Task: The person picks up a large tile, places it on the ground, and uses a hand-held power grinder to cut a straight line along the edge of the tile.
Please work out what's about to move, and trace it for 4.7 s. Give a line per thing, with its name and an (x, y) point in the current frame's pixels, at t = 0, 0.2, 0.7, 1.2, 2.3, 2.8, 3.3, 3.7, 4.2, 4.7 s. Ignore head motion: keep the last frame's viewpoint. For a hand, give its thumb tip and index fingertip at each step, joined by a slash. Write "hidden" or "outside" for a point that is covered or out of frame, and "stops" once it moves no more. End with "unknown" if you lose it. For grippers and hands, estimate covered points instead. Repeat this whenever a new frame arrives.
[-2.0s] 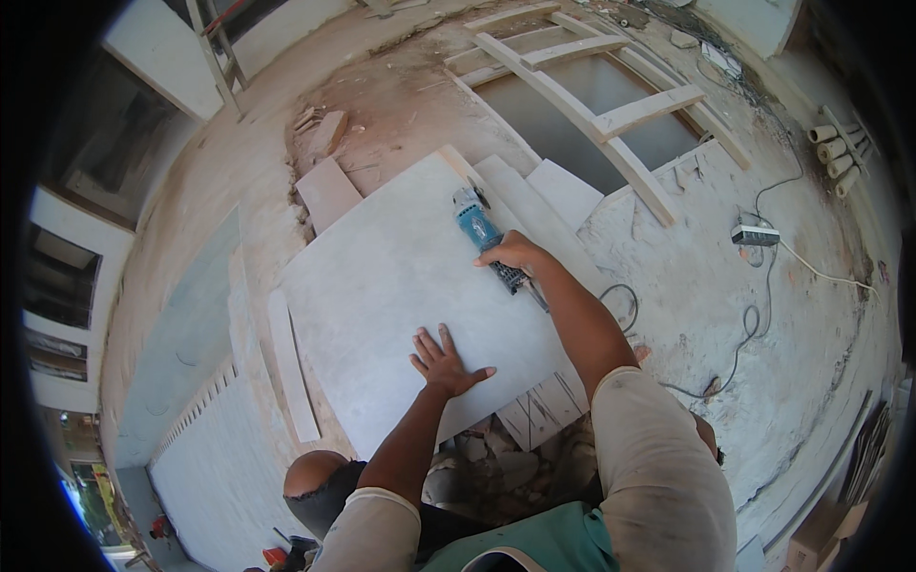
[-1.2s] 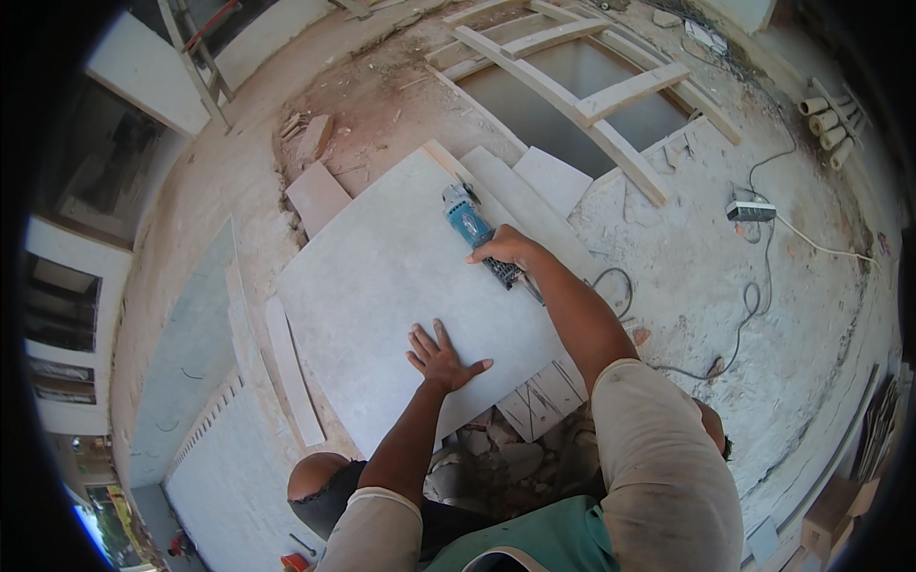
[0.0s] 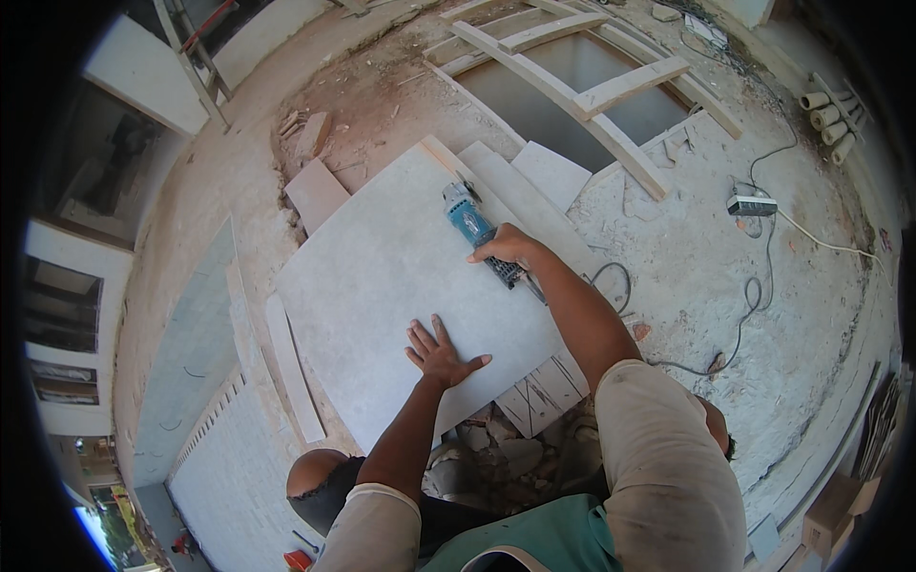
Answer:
blue angle grinder: (475, 227) (476, 227) (480, 231) (481, 233) (484, 239) (487, 241) (488, 244) (489, 245) stops
right hand: (474, 263)/(497, 245) (474, 264)/(497, 246) (477, 267)/(499, 252) (479, 269)/(501, 253) (485, 276)/(505, 259) (488, 278)/(507, 266) (489, 281)/(508, 269) (491, 283)/(509, 271) stops

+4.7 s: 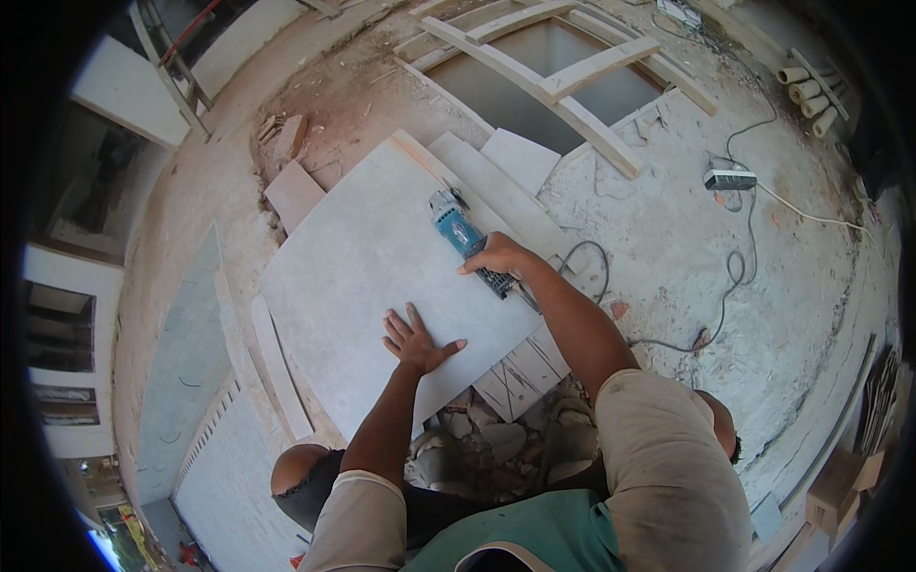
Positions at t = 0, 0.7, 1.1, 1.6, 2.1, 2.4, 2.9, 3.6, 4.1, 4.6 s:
blue angle grinder: (464, 236) (465, 239) (468, 241) (471, 244) (474, 248) (476, 249) (478, 251) (481, 256) (484, 255) (567, 199)
right hand: (465, 273)/(486, 258) (468, 277)/(488, 260) (471, 280)/(491, 261) (474, 284)/(494, 264) (478, 288)/(498, 267) unknown

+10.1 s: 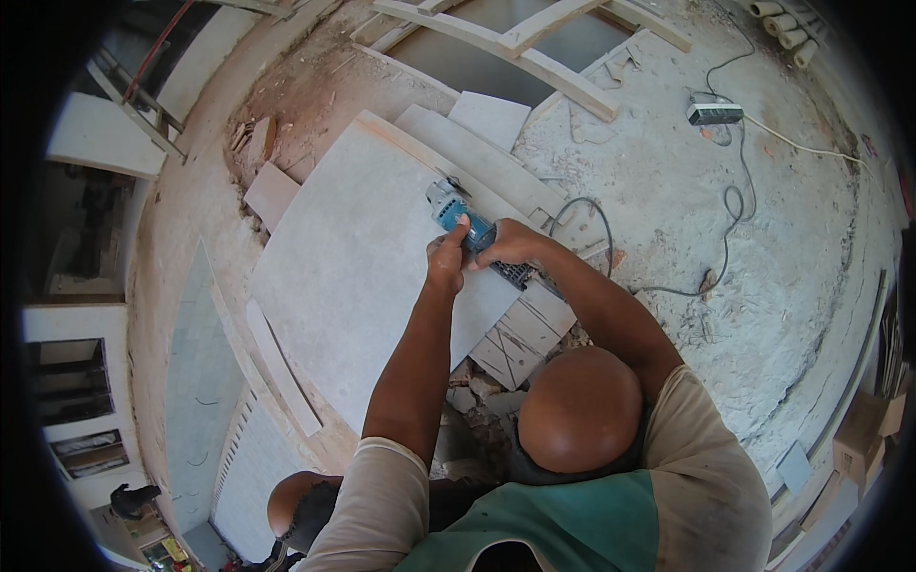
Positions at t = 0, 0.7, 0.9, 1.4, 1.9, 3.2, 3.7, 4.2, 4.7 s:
blue angle grinder: (469, 227) (474, 230) (476, 231) (477, 233) (479, 233) (485, 239) (485, 241) (489, 244) (492, 246)
left hand: (464, 217)/(468, 230) (471, 219)/(470, 236) (472, 219)/(473, 235) (473, 223)/(477, 236) (475, 224)/(478, 238) (481, 229)/(486, 241) (483, 234)/(485, 244) (488, 236)/(488, 250) (491, 238)/(491, 250)
right hand: (481, 269)/(499, 251) (485, 272)/(502, 256) (487, 273)/(503, 256) (488, 274)/(505, 257) (491, 276)/(507, 260) (497, 283)/(514, 262) (499, 285)/(516, 264) (502, 287)/(515, 270) (505, 288)/(517, 273)

